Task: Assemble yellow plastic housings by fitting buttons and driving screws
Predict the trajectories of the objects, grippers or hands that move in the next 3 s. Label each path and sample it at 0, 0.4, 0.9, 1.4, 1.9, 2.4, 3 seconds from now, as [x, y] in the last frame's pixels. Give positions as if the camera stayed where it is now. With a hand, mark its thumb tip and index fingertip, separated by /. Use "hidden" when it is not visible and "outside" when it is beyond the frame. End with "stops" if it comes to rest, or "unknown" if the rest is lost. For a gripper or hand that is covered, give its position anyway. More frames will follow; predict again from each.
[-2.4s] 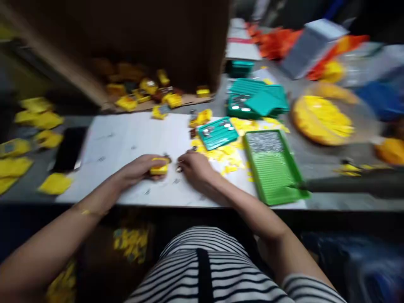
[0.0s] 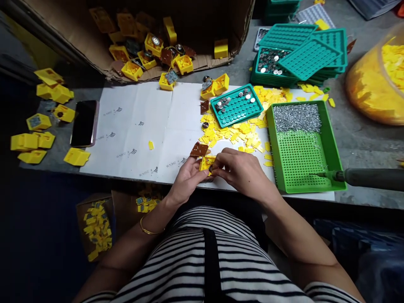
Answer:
yellow plastic housing with wired circuit board: [207, 164] [210, 166] [217, 180] [213, 189] [213, 179] [214, 168] [217, 174]
left hand: [212, 167]/[208, 149] [218, 173]/[210, 151] [227, 186]/[225, 173] [223, 190]/[225, 185] [220, 178]/[222, 172] [212, 168]/[218, 157] [218, 181]/[222, 162]
right hand: [216, 168]/[216, 169] [231, 178]/[215, 177] [219, 157]/[217, 150] [231, 172]/[229, 168] [230, 172]/[234, 157] [228, 177]/[217, 172] [229, 182]/[223, 176]

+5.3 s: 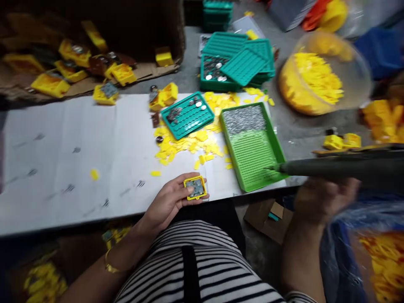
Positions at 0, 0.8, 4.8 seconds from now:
yellow plastic housing with wired circuit board: [195, 188] [224, 189] [200, 183]
grey hanging electric screwdriver: [344, 167] [385, 109] [329, 162]
left hand: [198, 184]/[200, 173] [229, 187]/[226, 180] [205, 196]/[209, 173]

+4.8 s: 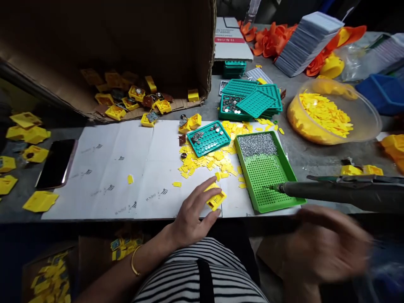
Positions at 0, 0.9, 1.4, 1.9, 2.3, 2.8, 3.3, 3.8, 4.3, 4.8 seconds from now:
yellow plastic housing with wired circuit board: [215, 197] [181, 182] [183, 182] [179, 174] [179, 172] [181, 174] [181, 176] [183, 176] [178, 172] [180, 173]
left hand: [218, 210]/[223, 188] [180, 179]/[183, 173] [181, 179]/[184, 172] [178, 171]/[183, 168] [182, 170]/[180, 163] [183, 172]/[180, 166] [184, 174]/[181, 166] [182, 173]/[186, 167] [176, 169]/[180, 164] [180, 172]/[180, 165]

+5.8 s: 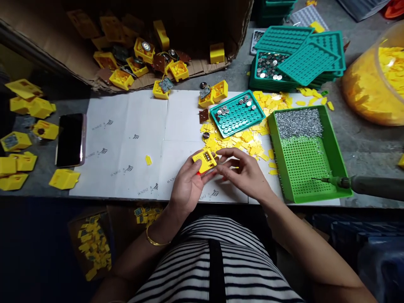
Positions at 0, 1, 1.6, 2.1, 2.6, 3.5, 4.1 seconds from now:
yellow plastic housing with wired circuit board: [205, 160] [218, 181] [225, 178] [226, 180] [238, 189] [255, 198] [257, 198]
grey hanging electric screwdriver: [376, 186] [376, 186] [376, 186] [376, 186] [376, 186] outside outside
small yellow battery cover: hidden [253, 163] [235, 177] [224, 174] [241, 184] [258, 194] [260, 194]
left hand: [204, 158]/[207, 150] [222, 181]/[220, 169] [219, 172]/[223, 168] [223, 174]/[226, 170] [237, 179]/[240, 177] [264, 191]/[259, 189] [268, 191]/[261, 190]
right hand: [215, 163]/[214, 152] [252, 165]/[250, 161] [238, 183]/[235, 176] [229, 177]/[226, 176] outside outside outside/[393, 107]

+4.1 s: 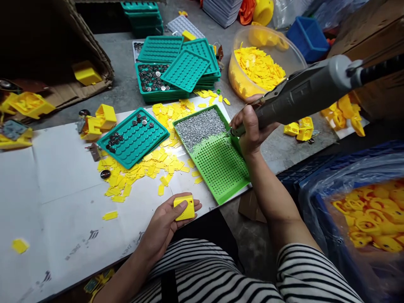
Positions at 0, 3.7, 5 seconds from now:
yellow plastic housing with wired circuit board: [90, 129] [46, 167] [63, 207]
grey hanging electric screwdriver: [297, 94] [267, 153] [267, 153]
left hand: [189, 198]/[190, 195] [36, 152]/[63, 142] [56, 255]/[80, 235]
right hand: [248, 103]/[244, 90] [106, 194]/[77, 172] [53, 223]/[66, 205]

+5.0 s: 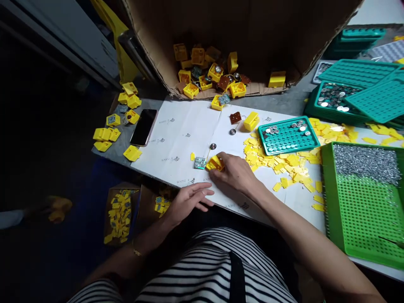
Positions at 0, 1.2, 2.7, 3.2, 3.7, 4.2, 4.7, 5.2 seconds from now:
yellow plastic housing with wired circuit board: [213, 163] [245, 199] outside outside hidden hidden hidden hidden
yellow plastic housing with wired circuit board: [251, 122] [251, 122] [251, 122] [251, 122] [255, 128] [237, 136] [197, 172] [220, 184]
left hand: [207, 188]/[211, 185] [246, 207]/[252, 178] unknown
right hand: [212, 170]/[216, 164] [265, 199]/[258, 186] outside outside [395, 296]/[398, 293] [266, 181]/[261, 170] [232, 166]/[224, 157] [236, 177]/[233, 171]

